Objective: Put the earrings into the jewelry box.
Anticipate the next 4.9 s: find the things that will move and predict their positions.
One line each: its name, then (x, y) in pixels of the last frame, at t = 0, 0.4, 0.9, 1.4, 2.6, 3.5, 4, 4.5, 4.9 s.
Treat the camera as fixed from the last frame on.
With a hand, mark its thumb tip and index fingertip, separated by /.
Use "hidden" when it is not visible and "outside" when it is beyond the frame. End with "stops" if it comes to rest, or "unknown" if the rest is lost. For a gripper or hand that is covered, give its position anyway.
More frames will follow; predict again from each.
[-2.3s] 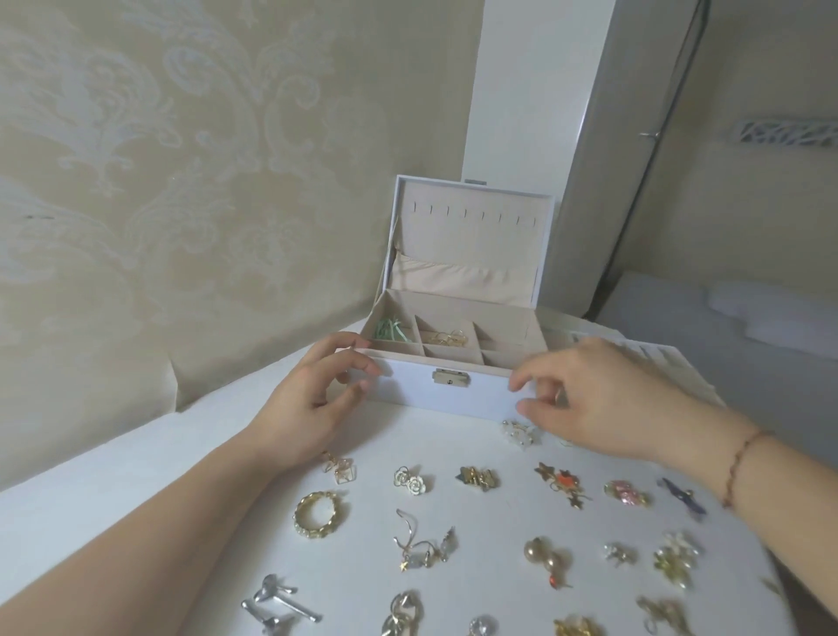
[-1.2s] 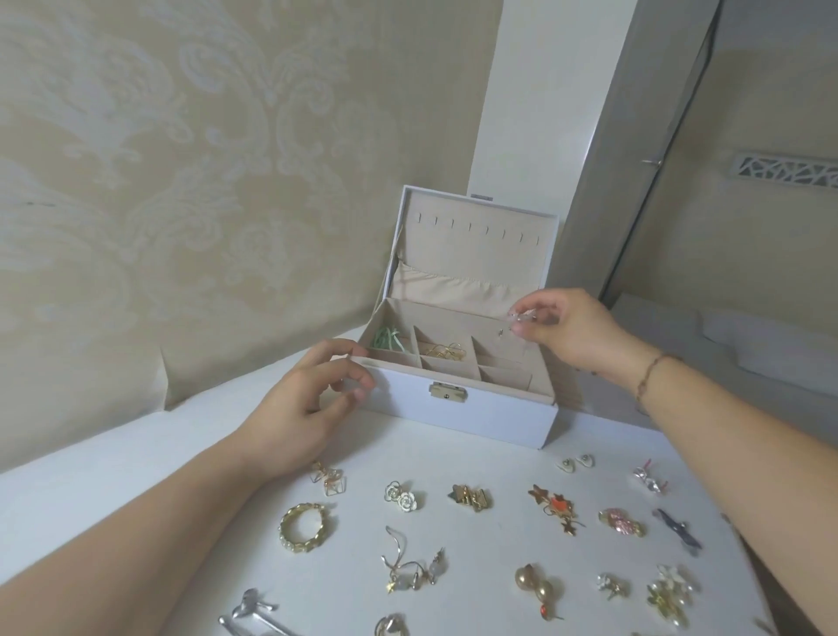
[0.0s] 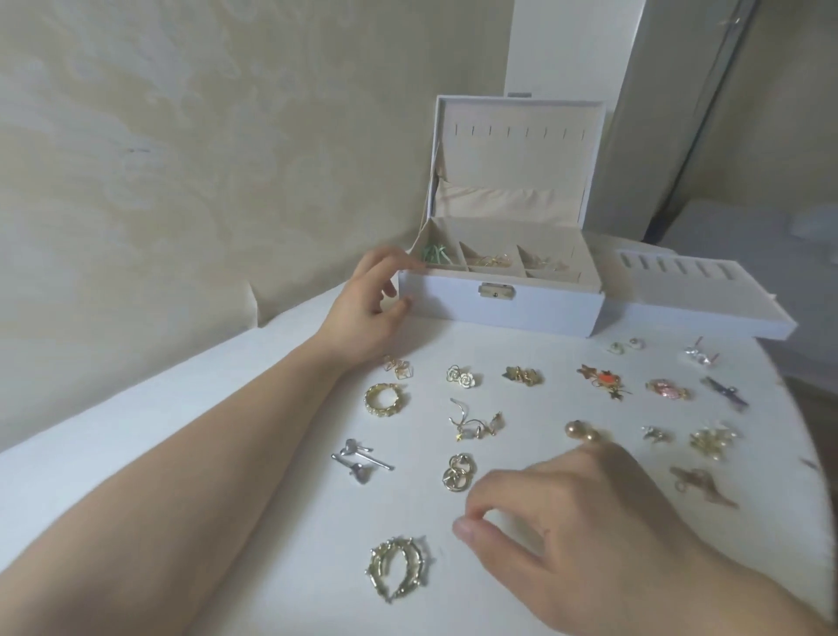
large bamboo hoop earrings: (397, 566) (397, 566) (437, 357) (457, 251) hidden hidden hidden hidden hidden
gold textured hoop earrings: (384, 399) (384, 399) (384, 399) (384, 399) (384, 399) (467, 268) hidden hidden hidden
right hand: (464, 535)/(489, 536) (391, 609)/(442, 587) unknown

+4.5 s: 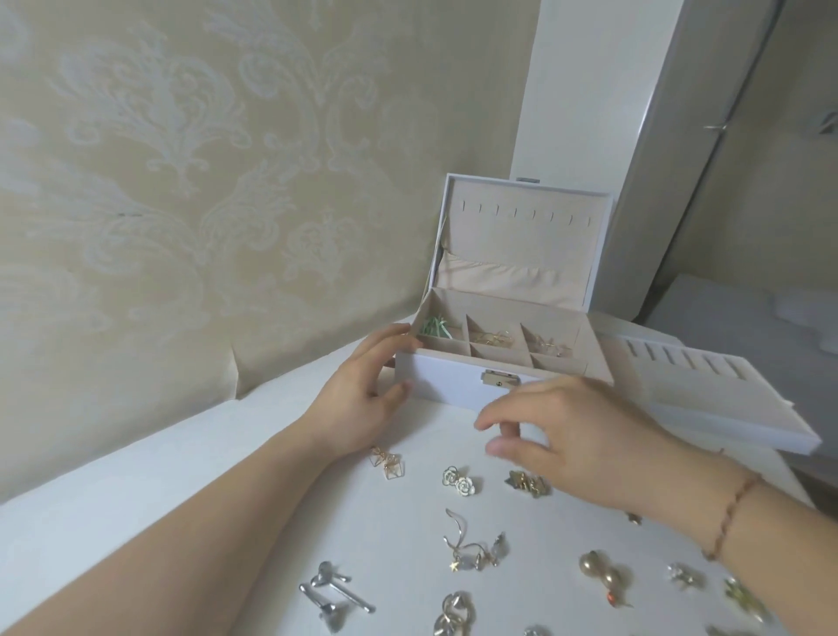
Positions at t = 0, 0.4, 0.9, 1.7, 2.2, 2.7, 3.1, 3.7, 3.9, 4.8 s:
pearl and green flower earrings: (744, 598) (744, 598) (744, 598) (744, 598) (744, 598) (728, 593) (754, 566) (526, 336) (504, 356) hidden
right hand: (484, 436)/(473, 427) (437, 461)/(424, 445) (723, 514)/(718, 508) (798, 612)/(762, 574) (761, 586)/(714, 569) (742, 590)/(730, 584) (762, 553)/(773, 567) (530, 328)/(527, 330) (507, 354)/(504, 358) (620, 501)/(573, 456)

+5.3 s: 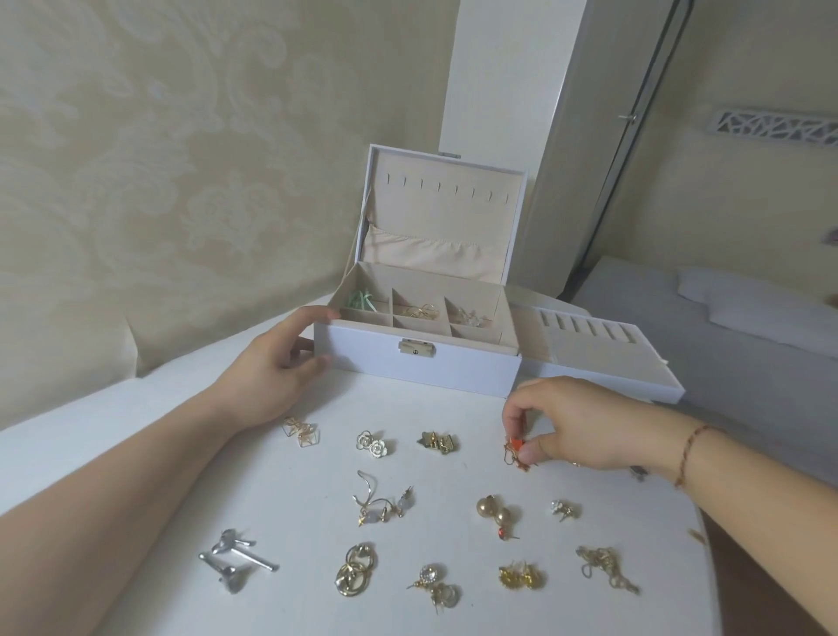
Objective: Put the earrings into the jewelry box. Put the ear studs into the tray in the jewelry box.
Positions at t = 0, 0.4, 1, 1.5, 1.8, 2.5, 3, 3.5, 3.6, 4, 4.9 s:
white jewelry box: (424, 315) (424, 315) (424, 315) (424, 315) (424, 315) (433, 313) (439, 299) (457, 284) (459, 284) (478, 276) (471, 277)
white compartment tray with flap: (598, 351) (598, 351) hidden hidden hidden (591, 352) (599, 349) (632, 346) (640, 348) (672, 346) (582, 344)
orange star dangle earrings: (516, 451) (519, 444) (481, 308) (480, 335) hidden hidden hidden hidden hidden hidden hidden
left hand: (328, 355)/(345, 320) (328, 354)/(345, 319) (326, 353)/(343, 319) (326, 353)/(342, 320) (326, 352)/(343, 321) (364, 324)/(334, 323) (369, 303)/(341, 303) (397, 291)/(373, 293) (399, 293)/(376, 294) (419, 290)/(403, 290) (392, 260)/(374, 267)
right hand: (513, 456)/(514, 440) (515, 442)/(530, 434) (486, 289)/(495, 291) (481, 335)/(482, 332) (514, 304)/(535, 324) (673, 355)/(681, 394) (660, 352)/(649, 381) (699, 354)/(692, 373) (706, 357)/(696, 376) (780, 358)/(708, 371) (663, 343)/(692, 379)

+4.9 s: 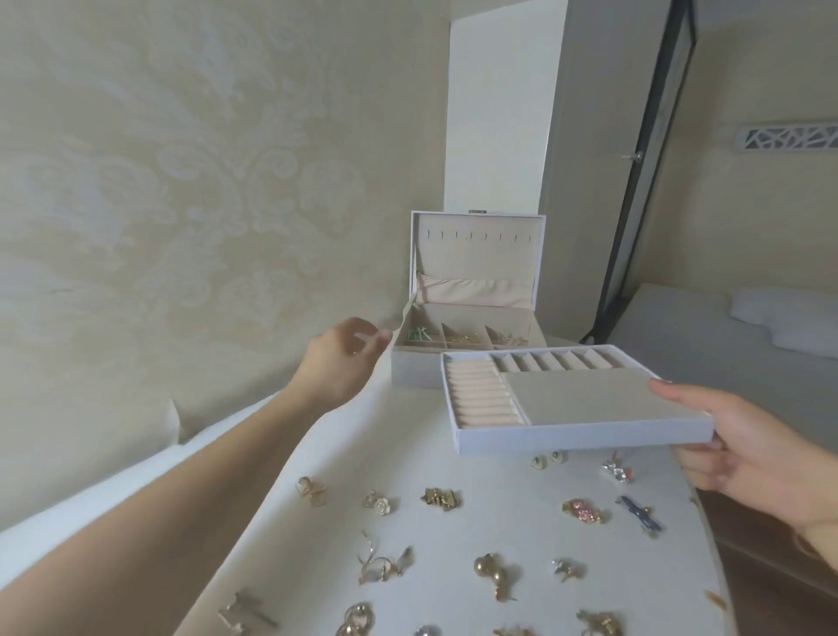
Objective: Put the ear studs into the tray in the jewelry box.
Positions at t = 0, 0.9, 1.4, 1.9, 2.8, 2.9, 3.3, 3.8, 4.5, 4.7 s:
white compartment tray with flap: (566, 397) (333, 382) (336, 396) (326, 422) (333, 441) (328, 444) (318, 444) stops
gold geometric earrings: (310, 489) (310, 489) (301, 506) (283, 534) (282, 545) stops
white rose ear studs: (378, 502) (378, 502) (378, 502) (378, 502) (378, 502) (378, 502) (378, 502) (370, 500) (395, 389) (394, 391)
left hand: (390, 327)/(378, 332) (242, 351)/(261, 360) (248, 361)/(266, 370) (242, 376)/(263, 379) (287, 404)/(284, 385) (315, 395)/(309, 378) (183, 290)/(257, 302) (282, 411)/(299, 399) (288, 409)/(290, 408) (289, 411)/(291, 408)
right hand: (648, 392)/(681, 429) (341, 459)/(341, 459) (298, 500)/(295, 491) (278, 521)/(267, 517) (436, 415)/(438, 429) (430, 401)/(433, 413) (315, 403)/(303, 390) (354, 500)/(357, 498) (384, 385)/(389, 390) (387, 386)/(391, 389)

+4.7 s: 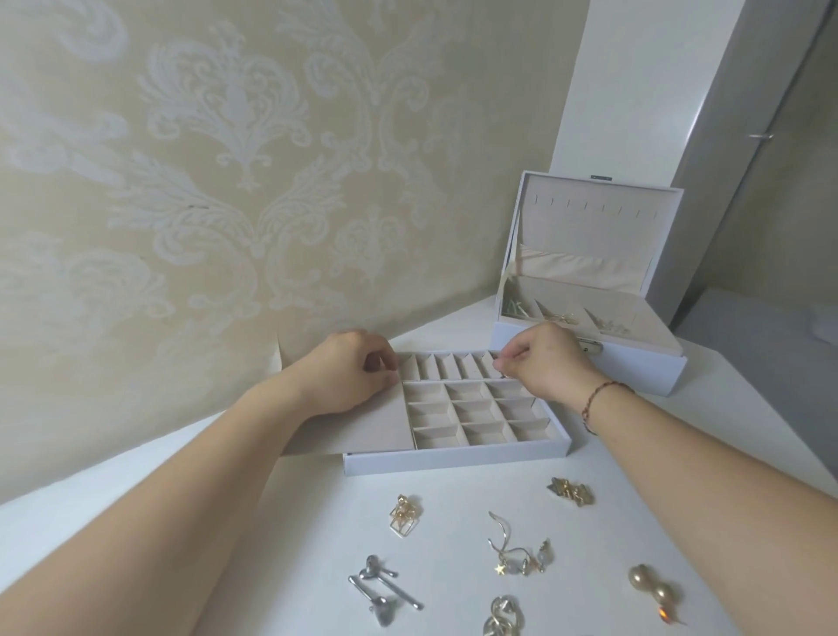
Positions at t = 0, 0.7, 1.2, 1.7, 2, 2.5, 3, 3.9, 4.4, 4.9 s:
gold geometric earrings: (405, 514) (405, 514) (421, 501) (425, 395) stops
dark gold star ear studs: (570, 492) (570, 492) (570, 492) (570, 492) (570, 492) (562, 489) (537, 413) (469, 395) stops
wavy star and bead earrings: (519, 555) (519, 555) (519, 555) (519, 555) (519, 555) (519, 555) (519, 555) (519, 555) (512, 559) (541, 378)
right hand: (494, 359)/(497, 362) (408, 467)/(395, 448) (421, 499)/(408, 493) (433, 381)/(420, 378) (518, 404)/(509, 399) (552, 499)/(554, 483) (531, 430)/(537, 422) (505, 423)/(489, 417) (507, 564)/(495, 550) (533, 372)/(533, 367)

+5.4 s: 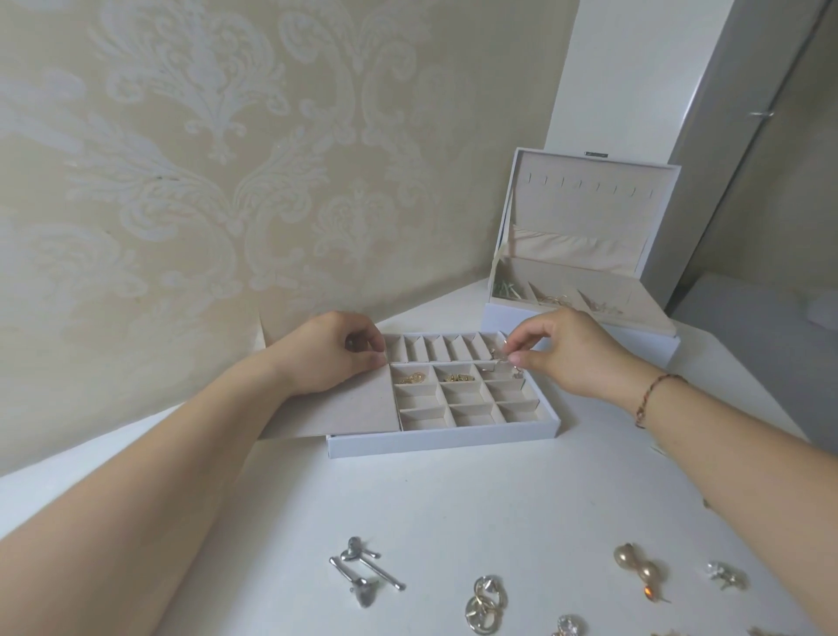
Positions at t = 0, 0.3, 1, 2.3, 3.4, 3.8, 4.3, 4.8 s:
small white heart ear studs: (674, 447) (674, 447) (674, 447) (627, 389) (474, 351) stops
silver ear studs with red posts: (762, 468) (762, 468) (762, 468) (762, 468) (762, 468) (762, 468) (756, 464) (732, 460)
right hand: (509, 358)/(503, 356) (508, 351)/(494, 339) (626, 339)/(617, 352) (626, 384)/(629, 396) (640, 343)/(631, 338) (820, 473)/(811, 471) (771, 476)/(772, 460) (729, 458)/(736, 465)

